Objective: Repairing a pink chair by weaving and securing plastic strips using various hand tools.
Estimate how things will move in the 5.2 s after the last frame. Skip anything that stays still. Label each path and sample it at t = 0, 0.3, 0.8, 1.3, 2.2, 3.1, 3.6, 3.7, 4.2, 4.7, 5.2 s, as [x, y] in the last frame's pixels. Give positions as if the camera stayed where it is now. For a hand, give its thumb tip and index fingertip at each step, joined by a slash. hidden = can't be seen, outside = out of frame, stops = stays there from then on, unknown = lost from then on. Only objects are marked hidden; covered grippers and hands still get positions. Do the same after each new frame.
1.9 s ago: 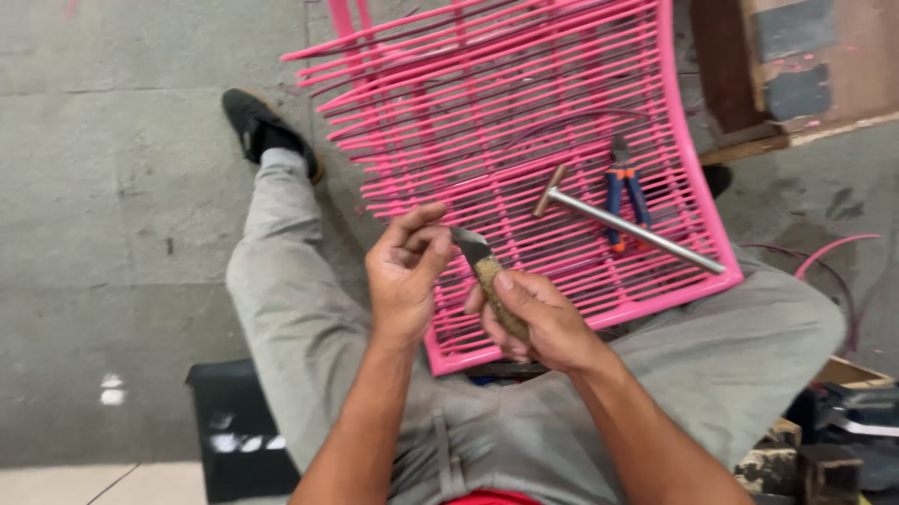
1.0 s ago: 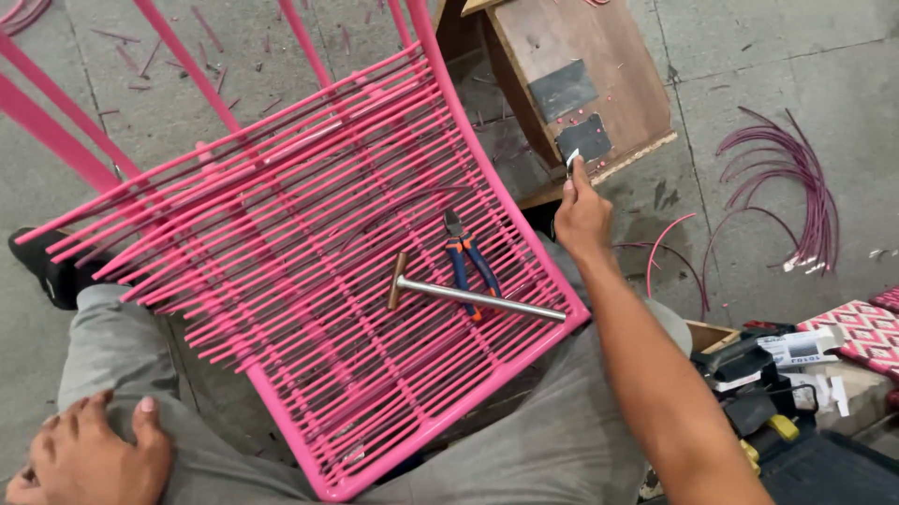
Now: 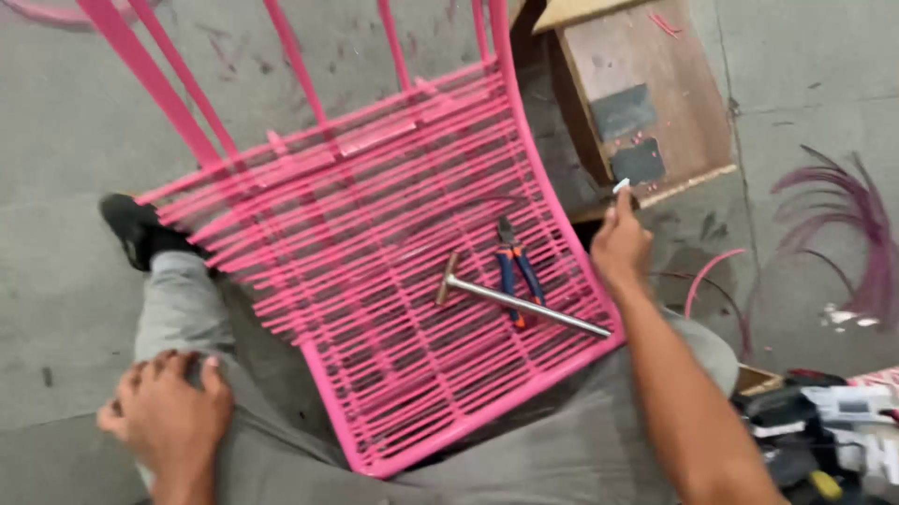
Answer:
small knife with worn yellowish handle: [621, 192] [622, 183] [643, 179] [635, 171] [646, 179] [640, 169] [625, 196] [631, 190] [620, 197] [639, 175] [637, 179]
left hand: [207, 348]/[188, 350] [472, 253]/[473, 226] [575, 207]/[616, 162] [575, 207]/[614, 161] [579, 206]/[620, 164] stops

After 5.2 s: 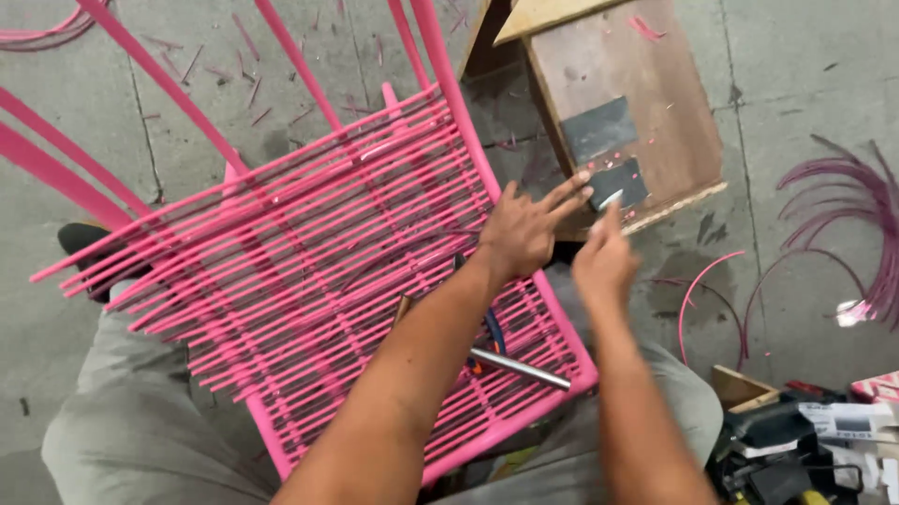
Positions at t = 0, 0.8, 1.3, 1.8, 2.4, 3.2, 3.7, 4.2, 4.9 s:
small knife with worn yellowish handle: [608, 205] [579, 224] [609, 197] [600, 205] [589, 217] [586, 194] [594, 223] [592, 192] [597, 207]
right hand: [587, 232]/[606, 203] [578, 235]/[599, 205] [590, 224]/[609, 197] [586, 230]/[602, 200] [581, 248]/[592, 217] [575, 233]/[591, 200] [579, 235]/[593, 200] [576, 225]/[590, 197] [590, 205]/[597, 190]

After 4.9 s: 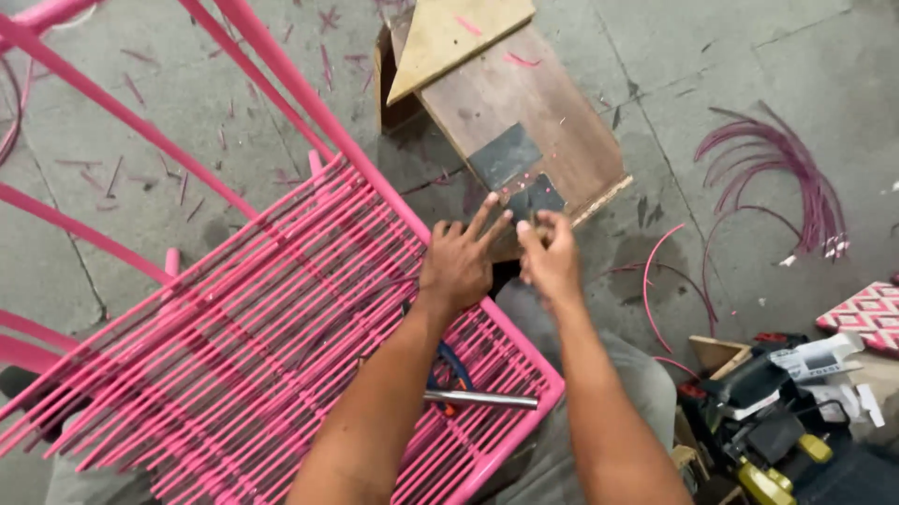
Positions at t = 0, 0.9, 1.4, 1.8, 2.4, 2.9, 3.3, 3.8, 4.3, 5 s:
small knife with worn yellowish handle: [535, 229] [522, 175] [520, 167] [503, 182] [507, 177] [513, 187] [471, 264] [401, 396] [381, 427] [317, 456]
left hand: [483, 262]/[506, 214] [243, 400]/[240, 383] [185, 435]/[179, 410] [184, 442]/[175, 414] [192, 450]/[183, 418] [206, 430]/[194, 401] [224, 434]/[219, 411] outside [209, 434]/[216, 440] [235, 439]/[244, 432]
right hand: [528, 229]/[532, 214] [505, 205]/[519, 174] [502, 199]/[516, 171] [502, 196]/[514, 167] [502, 211]/[513, 181] [497, 210]/[510, 180] [515, 232]/[520, 210] [395, 425]/[407, 417] [361, 434]/[354, 414] [300, 467]/[282, 437]

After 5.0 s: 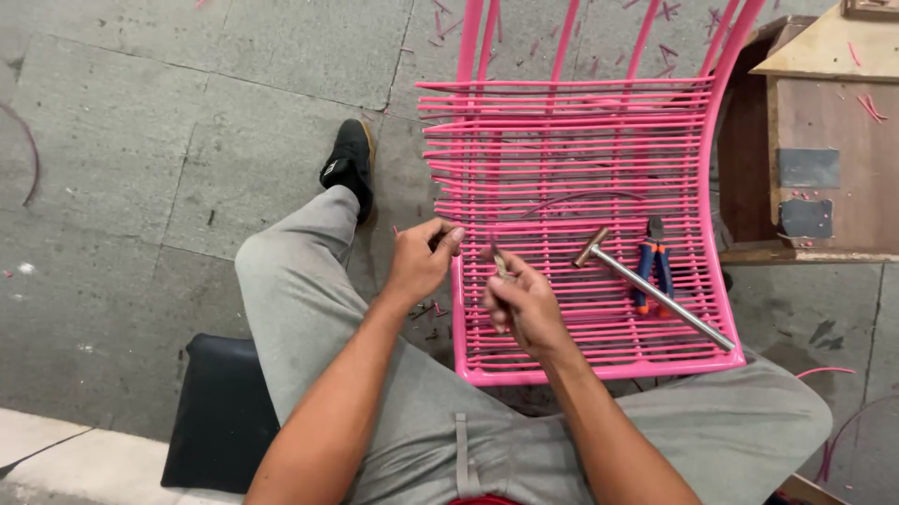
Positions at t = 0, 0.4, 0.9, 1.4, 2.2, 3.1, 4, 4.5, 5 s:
small knife with worn yellowish handle: [503, 281] [498, 295] [501, 293] [499, 297] [548, 286] [493, 304] stops
left hand: [461, 230]/[460, 233] [466, 236]/[468, 236] [464, 238]/[471, 225] [466, 247]/[466, 227] [409, 245]/[388, 219] [453, 263]/[452, 266] [465, 257]/[460, 275] stops
right hand: [493, 276]/[485, 253] [495, 269]/[481, 291] [498, 270]/[483, 291] [501, 276]/[483, 291] [540, 275]/[525, 275] [485, 296]/[487, 273] [485, 295]/[486, 272] stops

